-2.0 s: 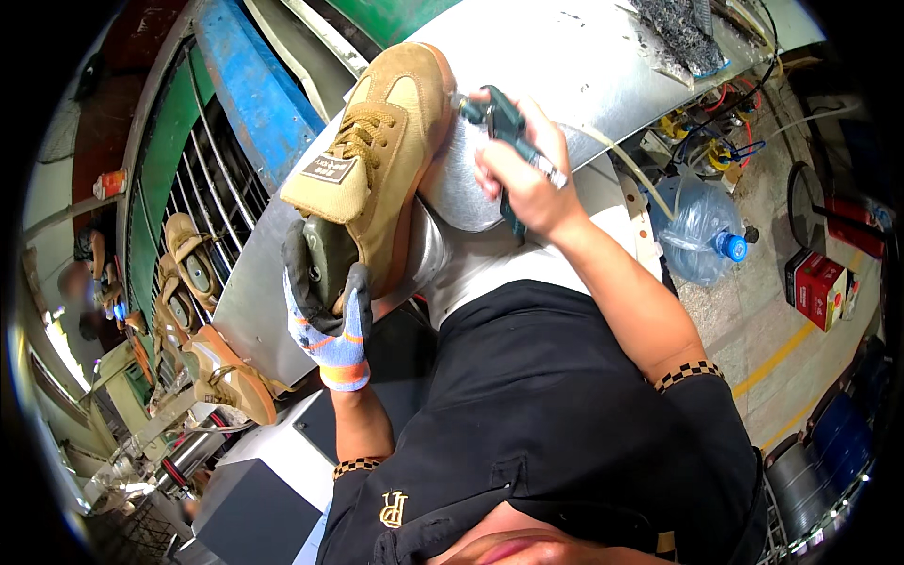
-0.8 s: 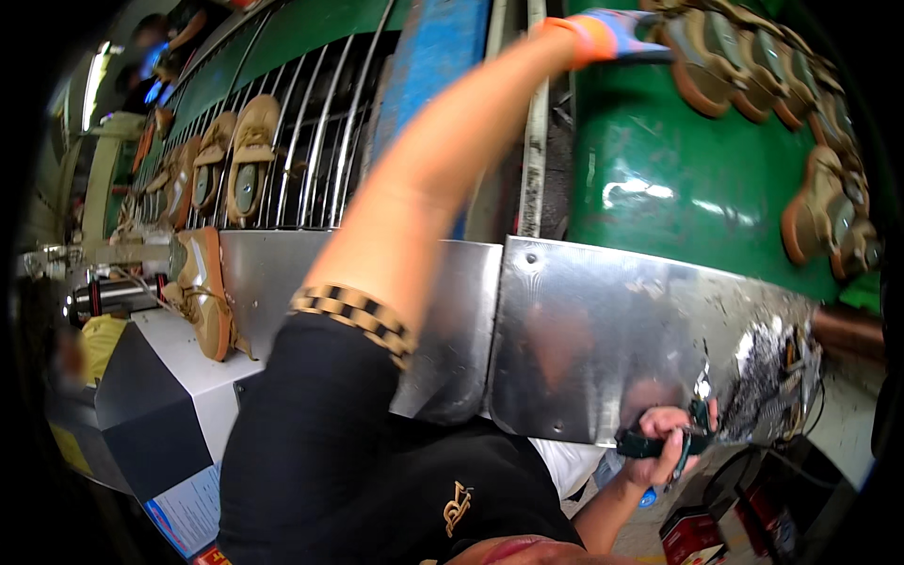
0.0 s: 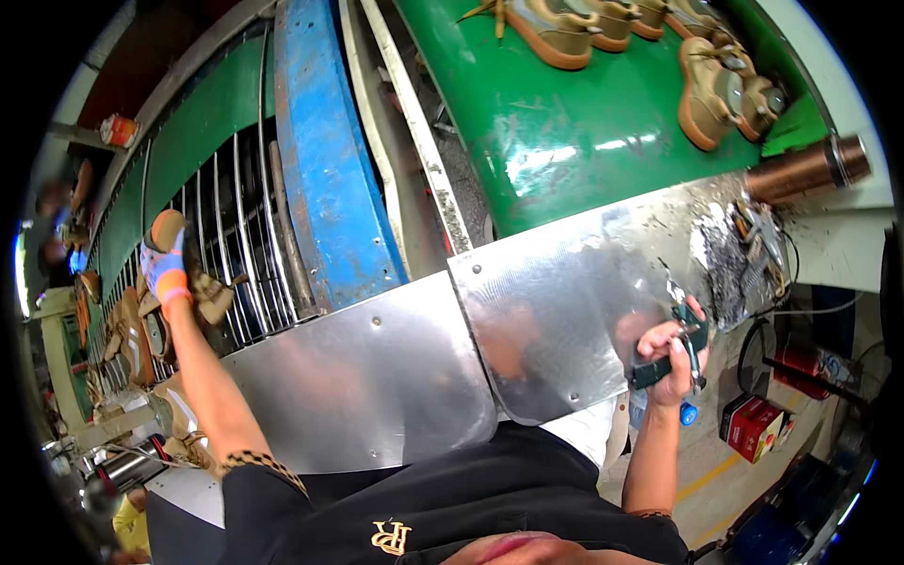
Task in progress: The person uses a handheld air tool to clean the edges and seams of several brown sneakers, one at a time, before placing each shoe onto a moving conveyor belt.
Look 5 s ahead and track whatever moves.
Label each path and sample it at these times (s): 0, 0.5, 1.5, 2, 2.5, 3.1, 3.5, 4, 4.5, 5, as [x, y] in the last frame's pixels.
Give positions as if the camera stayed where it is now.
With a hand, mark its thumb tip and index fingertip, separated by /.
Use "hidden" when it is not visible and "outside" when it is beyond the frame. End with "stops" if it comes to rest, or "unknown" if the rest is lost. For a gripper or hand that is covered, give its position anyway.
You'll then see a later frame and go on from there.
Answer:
dark green air gun: [686, 339] [673, 317] [640, 430] [579, 377] [574, 378] [521, 385] [510, 420] [555, 425] [540, 390] [567, 410]
brown sneaker: [194, 271] [321, 347] [484, 431] [442, 359] [372, 292] [367, 365] [400, 373] [416, 382] [415, 378] [425, 390]
left hand: [180, 233]/[144, 240] [228, 430]/[185, 404] [455, 412]/[378, 240] [341, 275]/[313, 148] [222, 245]/[262, 202] [333, 462]/[344, 435] [395, 468]/[426, 447] [428, 451]/[483, 447] [435, 451]/[486, 445] [456, 446]/[504, 440]
right hand: [677, 342]/[689, 298] [665, 326]/[675, 282] [602, 445]/[621, 396] [557, 385]/[562, 346] [554, 396]/[544, 357] [504, 397]/[501, 364] [495, 434]/[489, 399] [540, 445]/[525, 415] [525, 407]/[500, 377] [550, 424]/[549, 433]

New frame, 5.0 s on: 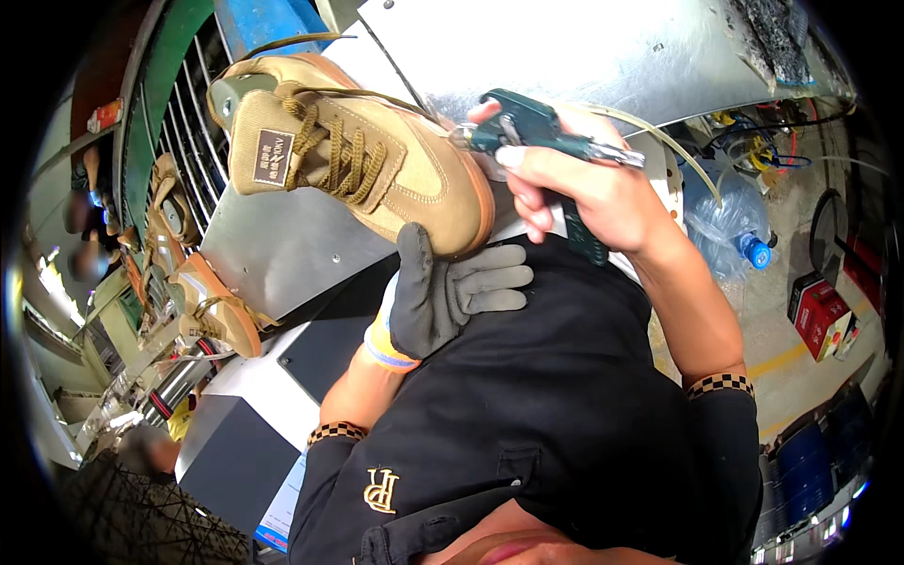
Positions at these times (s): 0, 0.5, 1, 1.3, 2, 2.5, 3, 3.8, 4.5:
dark green air gun: [537, 134] [580, 179] [561, 166] [509, 47] [716, 52] [717, 67] [722, 49] [742, 92] [716, 108]
brown sneaker: [360, 158] [366, 160] [368, 151] [356, 170] outside hidden hidden hidden hidden
brown sneaker: [218, 305] [218, 305] [218, 305] [218, 305] [218, 305] [218, 305] [220, 306] [373, 128] [205, 222]
left hand: [397, 222]/[497, 231] [415, 120]/[570, 127] [318, 381]/[224, 272] [351, 281]/[256, 227] [250, 4]/outside unknown
right hand: [507, 155]/[518, 180] [548, 200]/[541, 141] [539, 178]/[525, 123] [482, 79]/[450, 41] [699, 54]/[689, 8] [698, 71]/[705, 26] [704, 50]/outside [719, 89]/[731, 39] [701, 111]/[694, 56]

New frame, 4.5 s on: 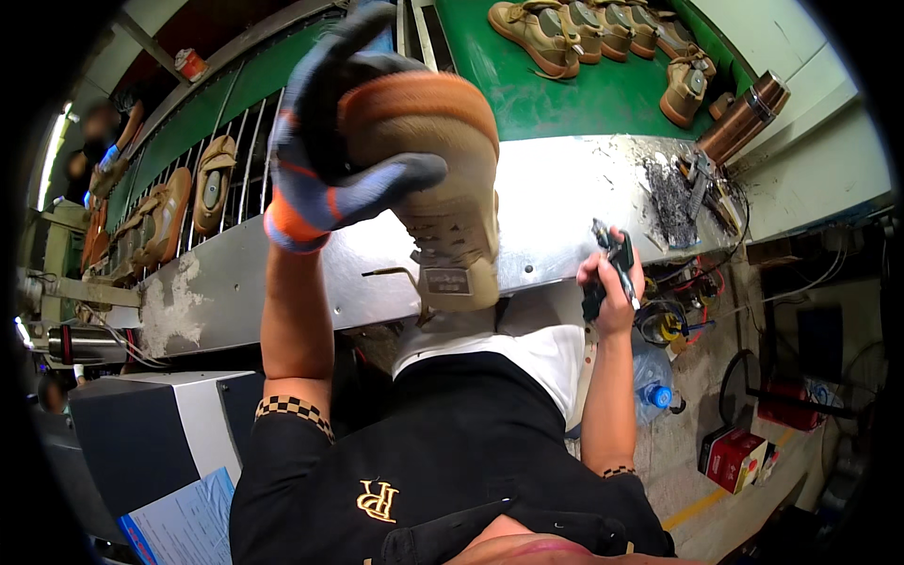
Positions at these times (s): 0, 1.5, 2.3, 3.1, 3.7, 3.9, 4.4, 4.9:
dark green air gun: [616, 261] [507, 239] [449, 251] [495, 284] [484, 258] [488, 262] [535, 288] [501, 312]
brown sneaker: [431, 191] [372, 175] [353, 255] [386, 251] [390, 248] [392, 249] [400, 252] [403, 250]
left hand: [434, 163]/[394, 32] [280, 86]/[303, 74] [299, 321]/[316, 317] [360, 316]/[406, 334] [365, 315]/[419, 338] [369, 317]/[424, 340] [442, 284]/[499, 321] [476, 246]/[522, 273]
right hand: [605, 262]/[608, 233] [492, 245]/[484, 214] [432, 260]/[431, 236] [483, 296]/[471, 276] [471, 266]/[457, 242] [473, 271]/[458, 250] [523, 301]/[508, 277] [485, 316]/[501, 275]

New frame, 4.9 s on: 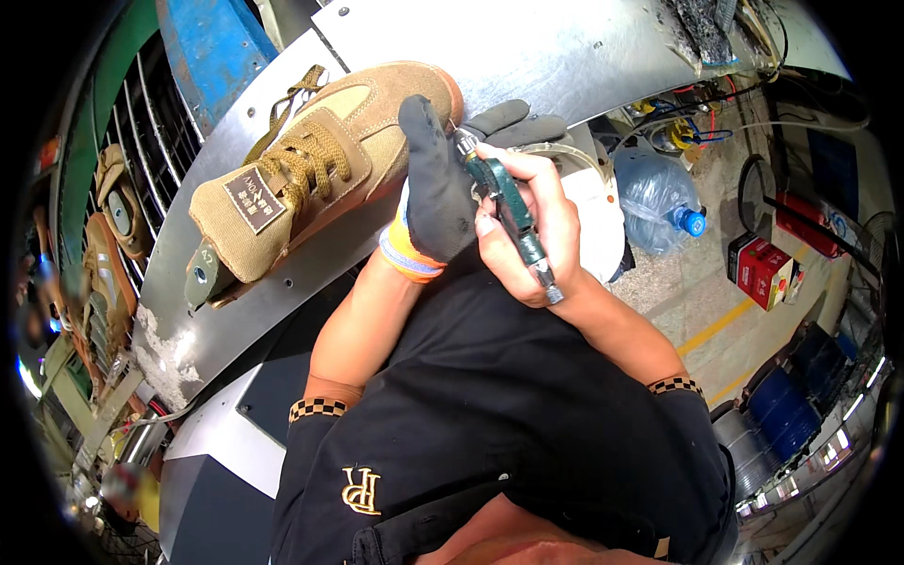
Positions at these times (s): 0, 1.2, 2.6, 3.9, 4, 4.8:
dark green air gun: [506, 205] [641, 42] [674, 51] hidden hidden [676, 177]
brown sneaker: [325, 169] outside hidden hidden hidden hidden
brown sneaker: [121, 201] [121, 201] [121, 201] [156, 166] [155, 170] [235, 258]
left hand: [432, 116]/[514, 126] [230, 244]/[191, 214] unknown
right hand: [484, 215]/[488, 148] [628, 43]/[615, 5] [659, 43]/[663, 9] unknown

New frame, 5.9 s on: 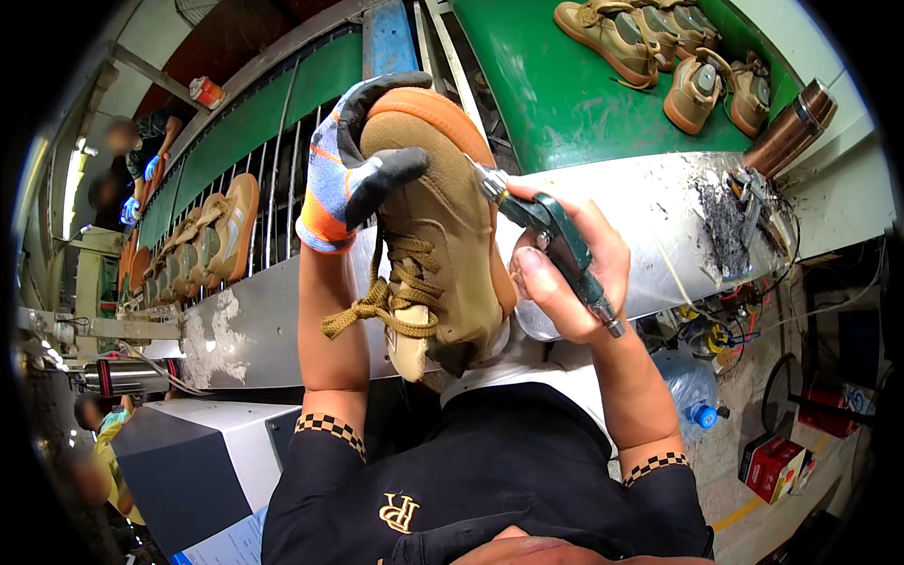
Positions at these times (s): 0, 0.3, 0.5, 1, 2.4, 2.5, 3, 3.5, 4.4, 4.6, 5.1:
dark green air gun: [551, 233] [531, 300] [522, 325] [513, 312] [503, 367] [509, 369] [572, 361] [527, 378] [686, 257] [682, 256] [703, 270]
brown sneaker: [431, 233] [423, 228] [406, 237] [362, 279] [408, 309] [408, 308] [426, 319] [424, 326] [430, 159] [541, 38] [588, 45]
left hand: [428, 158]/[418, 79] [384, 126]/[388, 83] [340, 129]/[359, 99] [259, 250]/[290, 238] [377, 378]/[432, 381] [383, 377]/[439, 382] [472, 344]/[557, 368] [510, 371]/[524, 342] [362, 181]/[386, 166] [539, 38]/[522, 38] [373, 105]/[344, 73]
right hand: [525, 257]/[516, 185] [511, 312]/[508, 264] [505, 339]/[498, 296] [495, 321]/[486, 286] [489, 385]/[480, 351] [493, 388]/[484, 354] [549, 377]/[540, 340] [505, 387]/[521, 338] [670, 260]/[679, 232] [670, 259]/[677, 229] [696, 268]/[705, 235]

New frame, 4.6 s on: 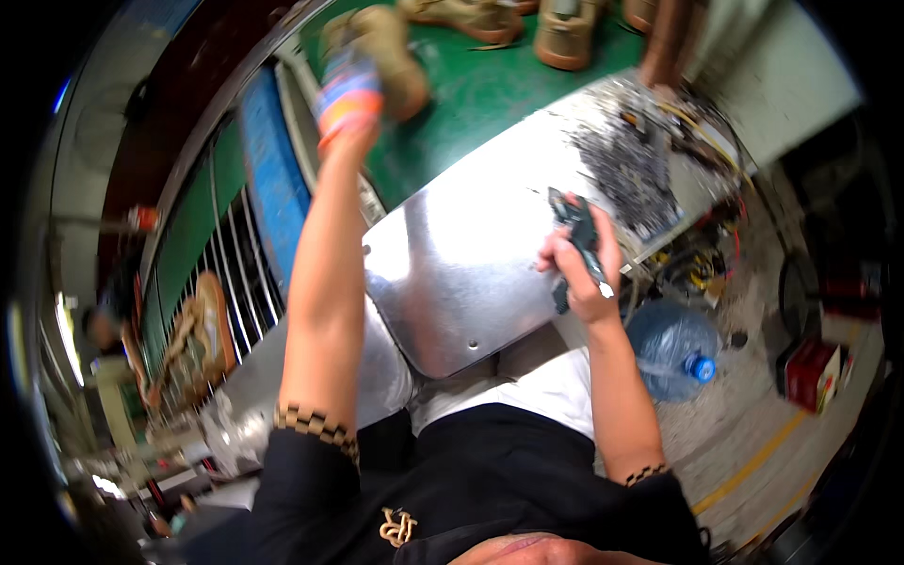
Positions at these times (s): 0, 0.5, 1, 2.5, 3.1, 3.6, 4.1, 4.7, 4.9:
dark green air gun: [581, 233] [615, 236] [630, 222] [586, 290] [306, 329] [348, 312] [415, 362] [393, 348] [389, 362]
brown sneaker: [379, 59] [436, 38] [436, 38] [436, 38] [436, 38] [436, 38] [436, 38] hidden hidden
brown sneaker: [208, 328] [208, 328] [214, 316] [255, 428] [249, 369] [253, 364] [288, 341] [312, 357] [325, 387]
left hand: [365, 67]/[358, 71] [268, 190]/[236, 170] [205, 307]/[197, 312] [249, 381]/[181, 333] [227, 303]/[192, 251] [224, 292]/[202, 237] [217, 289]/[211, 249] [255, 390]/[257, 374] [283, 441]/[301, 423]
right hand: [563, 243]/[567, 203] [601, 240]/[610, 193] [615, 216]/[617, 176] [568, 303]/[569, 260] [301, 356]/[266, 292] [334, 335]/[316, 278] [404, 370]/[388, 337] [381, 361]/[372, 334] [377, 374]/[373, 346]

